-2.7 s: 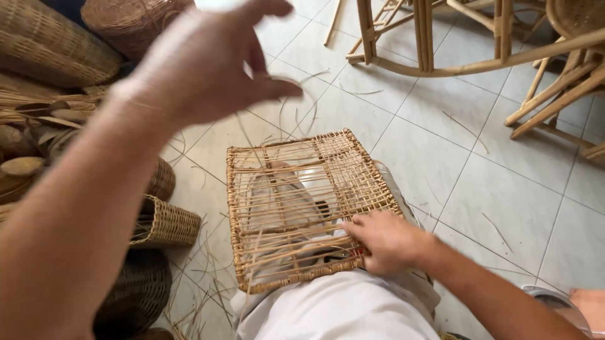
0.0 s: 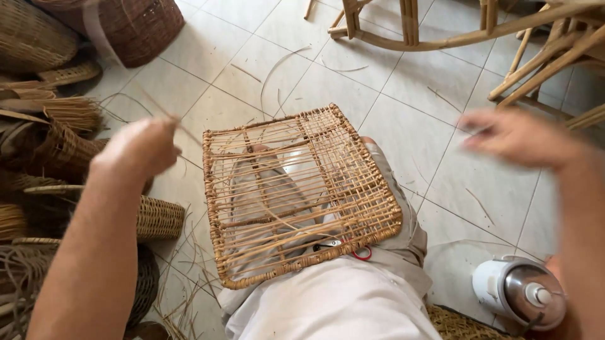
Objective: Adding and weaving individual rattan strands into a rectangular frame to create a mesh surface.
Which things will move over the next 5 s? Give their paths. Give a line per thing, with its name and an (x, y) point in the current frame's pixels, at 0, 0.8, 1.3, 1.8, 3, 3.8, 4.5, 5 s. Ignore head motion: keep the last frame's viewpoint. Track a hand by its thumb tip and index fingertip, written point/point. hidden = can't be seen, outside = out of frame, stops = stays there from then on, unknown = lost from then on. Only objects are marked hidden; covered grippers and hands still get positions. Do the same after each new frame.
rectangular woven rattan frame: (295, 194) (298, 191) (297, 190) (298, 184) (281, 183) (280, 186) (286, 187) (286, 191)
long thin rattan strand: (184, 130) (361, 110) (407, 133) (407, 135) (379, 118) (384, 107) (387, 113) (388, 115)
left hand: (168, 164)/(171, 126) (285, 229)/(280, 223) (318, 211)/(307, 203) (327, 208)/(319, 203) (315, 199)/(308, 177) (324, 256)/(316, 244) (319, 254)/(313, 244) (319, 245)/(316, 236)
right hand: (473, 143)/(469, 116) (377, 211)/(385, 181) (348, 229)/(331, 215) (326, 242)/(332, 215) (354, 215)/(344, 202) (353, 225)/(340, 208) (338, 243)/(333, 237) (349, 233)/(340, 217)

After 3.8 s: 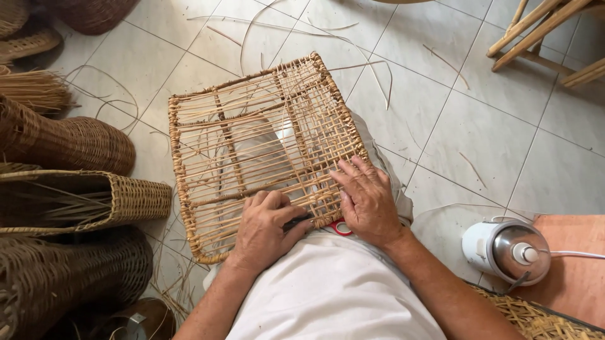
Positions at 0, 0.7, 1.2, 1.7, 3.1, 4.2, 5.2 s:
long thin rattan strand: (373, 63) (376, 70) (378, 73) (376, 72) (372, 84) (373, 81) (302, 107)
left hand: (312, 226)/(304, 215) (308, 224)/(301, 215) (307, 215)/(304, 207) (302, 213)/(300, 211) (302, 215)/(302, 212) (307, 216)/(304, 201) (304, 186)/(299, 183)
right hand: (343, 194)/(328, 176) (327, 213)/(321, 207) (338, 202)/(328, 186) (334, 203)/(324, 198) (360, 183)/(354, 161) (336, 210)/(330, 197) (310, 222)/(313, 200)

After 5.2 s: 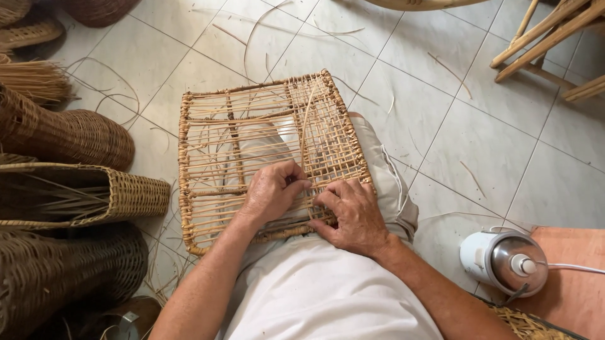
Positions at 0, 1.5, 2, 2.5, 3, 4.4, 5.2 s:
long thin rattan strand: (307, 109) (287, 110) (290, 109) (291, 106) (295, 107) (235, 93) (243, 90)
left hand: (306, 188)/(302, 185) (301, 184)/(294, 184) (301, 185)/(294, 183) (302, 184)/(296, 183) (302, 184)/(296, 183) (272, 165)/(263, 162) (275, 162)/(267, 160)
right hand: (312, 224)/(315, 203) (326, 196)/(329, 193) (327, 195)/(328, 193) (320, 209)/(319, 207) (319, 209)/(320, 208) (323, 181)/(318, 176) (317, 179)/(307, 179)

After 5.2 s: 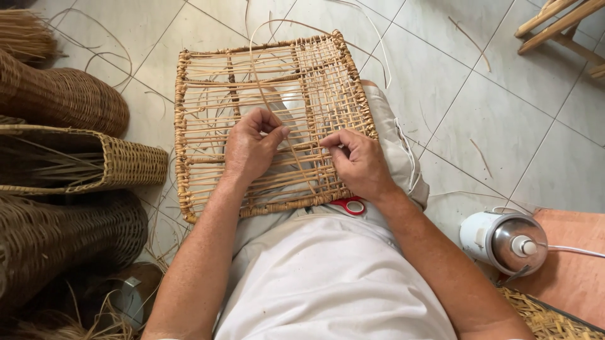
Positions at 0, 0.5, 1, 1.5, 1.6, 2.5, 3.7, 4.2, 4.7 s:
rectangular woven rattan frame: (273, 125) (273, 122) (274, 120) (275, 129) (277, 128) (284, 130) stops
long thin rattan strand: (252, 42) (257, 40) (243, 36) (268, 39) (257, 43) (266, 164) stops
left hand: (284, 128)/(276, 125) (287, 132)/(278, 129) (282, 134)/(274, 131) (286, 137)/(281, 132) (279, 132)/(273, 125) (235, 173)/(230, 170) (225, 165)/(241, 158) (237, 173)/(230, 173) (241, 174)/(235, 172)
right hand: (331, 148)/(320, 148) (321, 164)/(312, 161) (332, 154)/(319, 154) (298, 167)/(310, 169) (297, 169)/(308, 169) (298, 170)/(303, 169) stops

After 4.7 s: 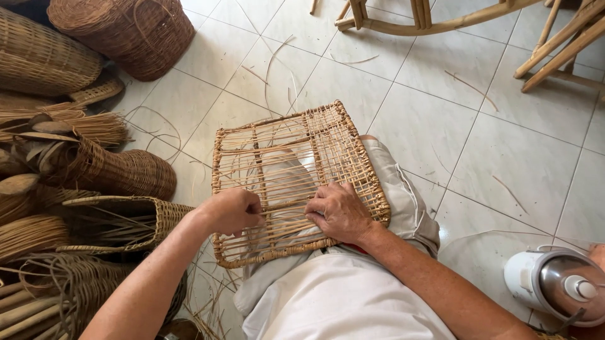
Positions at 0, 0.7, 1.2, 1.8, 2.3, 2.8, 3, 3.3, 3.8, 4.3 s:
rectangular woven rattan frame: (295, 182) (297, 182) (297, 181) (295, 183) (296, 189) (291, 181) (291, 187) (292, 188) (292, 188) (281, 178)
long thin rattan strand: (282, 212) (277, 207) (281, 206) (291, 205) (297, 200) (175, 246) (178, 252) (308, 195) (300, 180) (243, 159)
left hand: (259, 221)/(254, 220) (258, 212)/(260, 203) (263, 213)/(258, 210) (276, 201)/(279, 197) (295, 163)/(315, 156) (342, 155)/(350, 147) (410, 234)/(463, 222) (281, 197)/(268, 158) (348, 104)/(354, 104) (576, 111)/(593, 118)
right hand: (307, 216)/(310, 215) (307, 215)/(311, 214) (307, 215)/(310, 214) (307, 214)/(310, 213) (312, 201)/(316, 210) (310, 198)/(312, 200) (331, 189)/(325, 198) (390, 152)/(374, 171) (336, 191)/(339, 163) (324, 193)/(323, 197)

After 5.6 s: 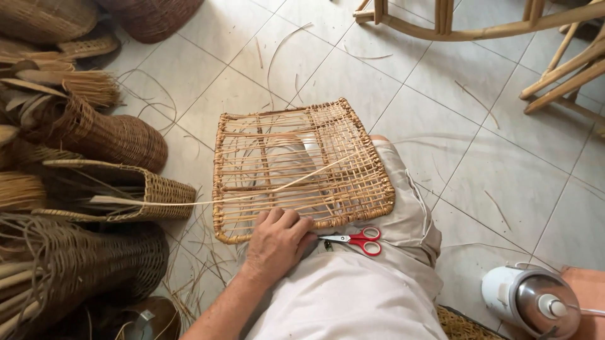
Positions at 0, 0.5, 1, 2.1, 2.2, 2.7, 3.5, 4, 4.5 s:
rectangular woven rattan frame: (298, 170) (298, 175) (310, 172) (353, 179) (353, 179) (356, 183) (324, 176) (325, 175) (328, 170)
long thin rattan strand: hidden (273, 192) (273, 192) (332, 171) (467, 142) (590, 134) (490, 117) (496, 188) (446, 148)
left hand: (315, 233)/(310, 226) (323, 235)/(310, 225) (332, 244)/(315, 233) (269, 182)/(268, 180) (240, 162)/(234, 155) (272, 182)/(268, 171) (312, 214)/(315, 203) (338, 204)/(341, 172) (359, 174)/(358, 179)

